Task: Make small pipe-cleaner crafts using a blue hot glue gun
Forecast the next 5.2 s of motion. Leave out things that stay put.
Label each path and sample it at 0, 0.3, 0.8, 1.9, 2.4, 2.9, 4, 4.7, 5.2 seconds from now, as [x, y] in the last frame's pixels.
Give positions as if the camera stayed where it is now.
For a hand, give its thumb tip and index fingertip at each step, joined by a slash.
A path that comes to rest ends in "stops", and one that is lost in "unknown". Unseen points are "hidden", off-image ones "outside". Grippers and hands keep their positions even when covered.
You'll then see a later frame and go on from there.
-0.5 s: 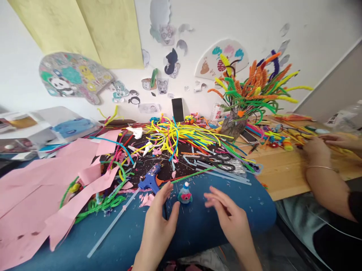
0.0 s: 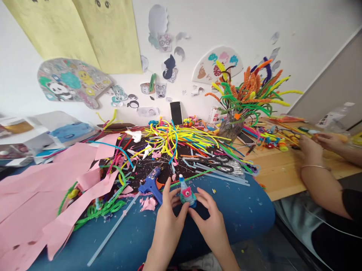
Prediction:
blue and pink pipe-cleaner cone figure: [186, 193] [183, 194] [179, 200] [189, 181] [186, 184] stops
small silver metal hair clip: hidden hidden hidden hidden hidden hidden hidden [218, 150] [179, 216]
black-handled scissors: [212, 160] [212, 160] [212, 160] [212, 160] [212, 160] [208, 159] [199, 152] stops
left hand: [185, 202]/[170, 179] [184, 201]/[171, 183] [175, 204]/[170, 188] [184, 217]/[177, 205] [197, 213]/[203, 212] [216, 208]/[224, 211] [215, 210]/[222, 213] [215, 211]/[223, 213] [179, 221]/[182, 219]
right hand: [191, 207]/[196, 192] [194, 207]/[205, 210] [218, 206]/[217, 222] [197, 190]/[197, 194] [193, 193]/[193, 188] [222, 165]/[220, 160] [219, 161]/[218, 158] [221, 148]/[218, 151] [184, 224]/[175, 225]

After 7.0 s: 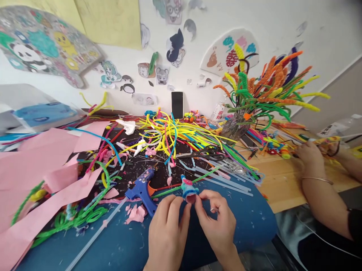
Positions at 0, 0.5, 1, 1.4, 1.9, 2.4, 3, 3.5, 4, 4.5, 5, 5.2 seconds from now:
blue and pink pipe-cleaner cone figure: [188, 190] [188, 191] [189, 198] [188, 204] [185, 198] [190, 200] [186, 198] [186, 202] [189, 206] [187, 207] [185, 202] [182, 199]
small silver metal hair clip: hidden hidden [213, 263] outside [211, 255] [209, 254] [223, 258] [201, 258] [219, 236] outside outside outside
left hand: [186, 205]/[185, 202] [185, 204]/[191, 201] [184, 213]/[186, 209] [185, 219]/[188, 219] [183, 216]/[188, 215] [185, 223]/[192, 216] [177, 222]/[188, 223] [174, 223]/[184, 219] [178, 234]/[188, 237] [178, 231]/[186, 236] [174, 227]/[177, 235] [174, 222]/[176, 231]
right hand: [199, 197]/[206, 211] [200, 203]/[206, 223] [197, 219]/[205, 244] [194, 227]/[202, 251] [198, 217]/[206, 245] [199, 223]/[206, 256] [197, 226]/[215, 270] [197, 224]/[200, 264] [204, 214]/[210, 248] [208, 235]/outside [197, 234]/outside [194, 229]/outside

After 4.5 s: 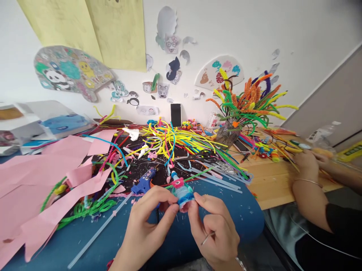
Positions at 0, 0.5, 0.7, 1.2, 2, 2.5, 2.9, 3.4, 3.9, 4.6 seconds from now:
blue and pink pipe-cleaner cone figure: [182, 192] [179, 190] [177, 188] [175, 186] [179, 184] [178, 184] [177, 184] [173, 193] [185, 185] [184, 184]
small silver metal hair clip: [206, 238] [199, 242] [196, 236] [194, 219] [193, 215] [196, 215] [193, 213] [206, 236] [209, 213] [201, 209]
left hand: [174, 204]/[179, 205] [171, 203]/[173, 206] [171, 200]/[172, 204] [172, 199]/[176, 199] [173, 194]/[175, 195] [174, 199]/[180, 197] [170, 197]/[175, 194] [170, 225]/[180, 228] [170, 186]/[175, 180] [176, 193]/[179, 194]
right hand: [193, 204]/[201, 233] [187, 206]/[195, 234] [185, 203]/[191, 230] [184, 196]/[190, 220] [185, 193]/[188, 217] [186, 192]/[190, 215] [183, 192]/[187, 214] [188, 203]/[196, 239] [195, 189]/[201, 214] [191, 189]/[196, 211]

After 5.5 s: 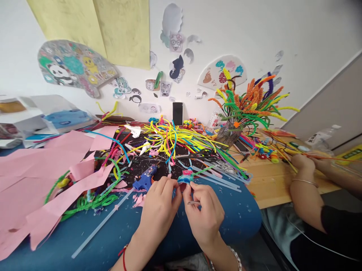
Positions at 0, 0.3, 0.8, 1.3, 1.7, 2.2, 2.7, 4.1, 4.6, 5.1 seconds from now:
blue and pink pipe-cleaner cone figure: [186, 178] [182, 179] [181, 180] [182, 178] [182, 184] [180, 187] [179, 207] [181, 209] [184, 196] [174, 205]
small silver metal hair clip: [193, 203] [201, 197] [204, 200] [184, 199] [201, 192] [201, 192] [212, 190] [220, 223] [212, 229] [206, 224]
left hand: [177, 186]/[179, 190] [177, 190]/[182, 193] [174, 193]/[181, 195] [174, 190]/[175, 199] [176, 198]/[183, 198] [177, 202]/[183, 200] [178, 217]/[176, 230] unknown
right hand: [191, 186]/[191, 204] [193, 184]/[195, 198] [193, 184]/[197, 202] [190, 188]/[185, 203] [195, 184]/[194, 194] [192, 185]/[196, 197] [191, 197]/[211, 202] [194, 207]/[215, 229] [196, 206]/[206, 233] [188, 215]/[206, 231]

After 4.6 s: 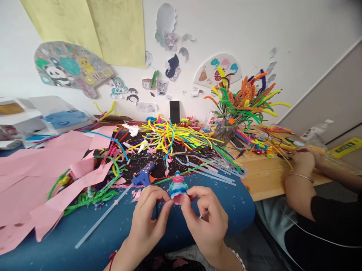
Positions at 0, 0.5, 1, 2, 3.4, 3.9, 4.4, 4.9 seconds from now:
blue and pink pipe-cleaner cone figure: [178, 187] [168, 196] [171, 196] [181, 206] [169, 207] [174, 215] [177, 212] [175, 219]
small silver metal hair clip: [203, 215] [198, 211] [201, 208] [203, 234] [194, 211] [201, 206] [191, 212] [192, 219]
left hand: [166, 198]/[170, 203] [165, 214]/[172, 217] [168, 217]/[174, 214] [165, 202]/[173, 206] [167, 195]/[173, 199] [169, 205]/[175, 209] [178, 226]/[170, 208] [179, 227]/[164, 220]
right hand: [189, 196]/[197, 218] [181, 204]/[198, 217] [183, 203]/[200, 216] [183, 218]/[195, 228] [179, 202]/[190, 210] [183, 209]/[197, 207] [180, 219]/[188, 212] [176, 225]/[187, 217]

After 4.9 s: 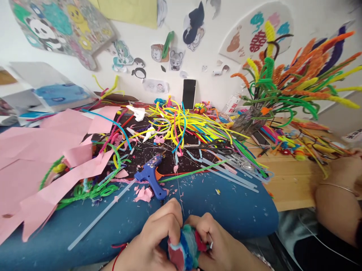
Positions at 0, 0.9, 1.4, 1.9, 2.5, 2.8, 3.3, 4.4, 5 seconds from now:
blue and pink pipe-cleaner cone figure: [187, 247] [198, 209] [204, 187] [201, 178] [205, 187] [208, 194] [213, 196] [179, 185] [176, 184]
small silver metal hair clip: [210, 245] [219, 215] [222, 191] [221, 188] [223, 193] [234, 200] [255, 199] [215, 162] [220, 169]
left hand: outside/[173, 252] [210, 231]/[180, 216] [203, 199]/[187, 200] [197, 187]/[178, 193] [200, 184]/[190, 198] [203, 184]/[190, 205] [195, 184]/[182, 209] [178, 170]/[178, 187] [181, 148]/[179, 168]
right hand: [187, 250]/[203, 242] [197, 215]/[215, 219] [206, 185]/[215, 199] [210, 178]/[214, 194] [199, 191]/[212, 197] [199, 201]/[215, 202] [203, 205]/[225, 202] [210, 171]/[207, 173] [229, 147]/[219, 143]

